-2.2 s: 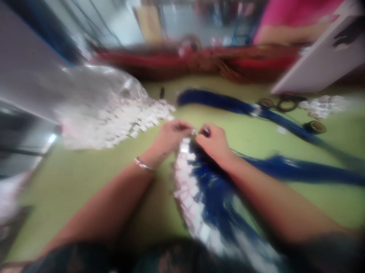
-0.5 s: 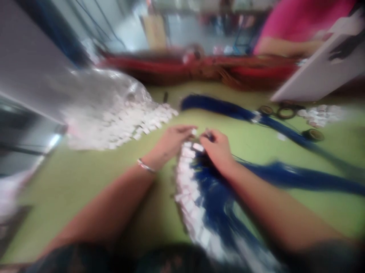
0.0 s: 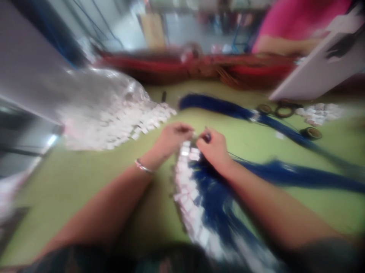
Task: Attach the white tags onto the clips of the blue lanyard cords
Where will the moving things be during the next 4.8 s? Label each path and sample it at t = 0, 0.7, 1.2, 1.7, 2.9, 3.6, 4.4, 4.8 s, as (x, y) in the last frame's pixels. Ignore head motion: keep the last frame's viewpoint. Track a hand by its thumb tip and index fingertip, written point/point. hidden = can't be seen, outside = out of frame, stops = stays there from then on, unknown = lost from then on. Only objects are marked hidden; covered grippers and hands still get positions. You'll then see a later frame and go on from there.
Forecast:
small white tag: (192, 135) (194, 144) hidden hidden hidden hidden hidden hidden
small white tag: hidden hidden hidden (190, 130) (192, 137) hidden hidden hidden
small white tag: hidden hidden hidden hidden hidden hidden (161, 118) (172, 123)
left hand: (195, 136)/(195, 132) (198, 145)/(197, 145) (168, 124)/(169, 122) (193, 132)/(195, 122) (193, 135)/(191, 135) (158, 125)/(166, 124) (167, 121)/(168, 119) unknown
right hand: (200, 140)/(201, 141) (201, 135)/(202, 139) (195, 136)/(196, 140) (199, 136)/(201, 141) (199, 140)/(200, 145) (197, 134)/(197, 132) (196, 135)/(197, 141) (195, 136)/(198, 142)

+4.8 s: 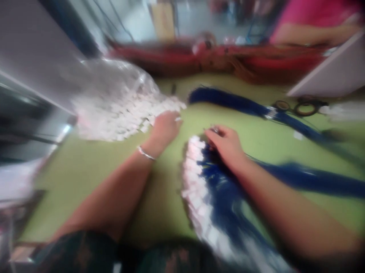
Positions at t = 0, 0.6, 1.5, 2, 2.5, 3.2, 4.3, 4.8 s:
small white tag: (181, 116) (203, 128) (198, 140) hidden hidden hidden hidden hidden

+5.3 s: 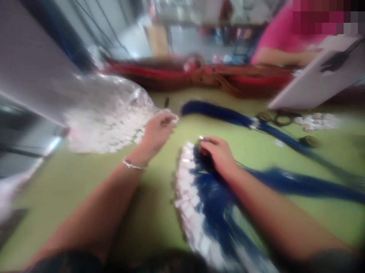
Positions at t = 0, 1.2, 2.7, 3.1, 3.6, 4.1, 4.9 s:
small white tag: (175, 120) (193, 143) (193, 142) (195, 144) (195, 145) hidden hidden
left hand: (174, 124)/(175, 120) (195, 143)/(196, 143) (194, 139)/(193, 145) (196, 141)/(193, 147) (197, 143)/(196, 146) (172, 129)/(177, 126) (199, 141)/(198, 137)
right hand: (201, 143)/(201, 146) (198, 145)/(199, 149) (200, 145)/(201, 150) (198, 148)/(199, 152) (198, 148)/(200, 154) (200, 142)/(198, 144) (203, 147)/(203, 148)

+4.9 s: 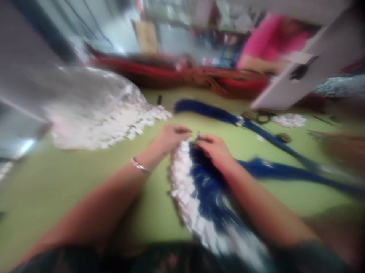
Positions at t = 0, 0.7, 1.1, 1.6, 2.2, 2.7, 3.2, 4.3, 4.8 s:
small white tag: (190, 135) (192, 139) (188, 138) (190, 139) (193, 143) hidden hidden hidden hidden
small white tag: hidden hidden hidden hidden hidden hidden (169, 122) (193, 141) (192, 136)
left hand: (192, 135)/(191, 132) (194, 139)/(193, 139) (192, 134)/(189, 137) (193, 135)/(189, 140) (195, 137)/(191, 141) (175, 126)/(177, 128) (170, 126)/(172, 124) (194, 138)/(193, 140) (173, 126)/(171, 123)
right hand: (197, 141)/(197, 142) (194, 143)/(200, 147) (199, 142)/(200, 146) (196, 143)/(198, 148) (197, 145)/(198, 149) (200, 138)/(199, 136) (197, 140)/(199, 144) (198, 145)/(198, 149) (198, 138)/(197, 139)

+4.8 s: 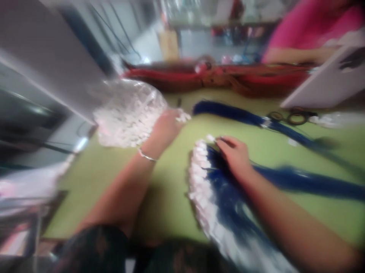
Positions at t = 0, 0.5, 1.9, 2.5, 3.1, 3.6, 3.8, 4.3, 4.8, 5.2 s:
small white tag: hidden hidden (210, 138) (210, 140) (209, 144) (207, 141) (208, 141) (210, 141) (213, 143) (208, 146)
right hand: (216, 141)/(215, 141) (216, 141)/(216, 143) (214, 144)/(213, 154) (211, 148)/(212, 155) (215, 153)/(214, 156) (214, 145)/(212, 153) (213, 145)/(211, 151) (214, 145)/(214, 154) (214, 146)/(217, 155) (216, 143)/(217, 150)

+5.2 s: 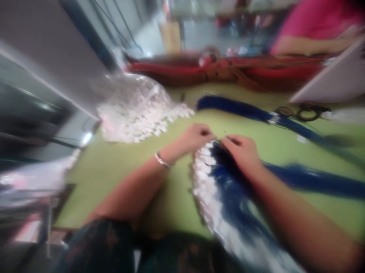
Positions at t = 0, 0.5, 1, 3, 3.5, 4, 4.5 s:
left hand: (216, 137)/(211, 141) (176, 121)/(176, 122) (214, 127)/(213, 126) (176, 120)/(178, 116) (215, 129)/(213, 128) (219, 134)/(216, 136) (221, 139)/(216, 139)
right hand: (221, 138)/(222, 145) (224, 135)/(225, 147) (223, 139)/(219, 143) (222, 138)/(220, 139) (223, 142)/(223, 146) (222, 143)/(221, 147) (221, 146)/(222, 151)

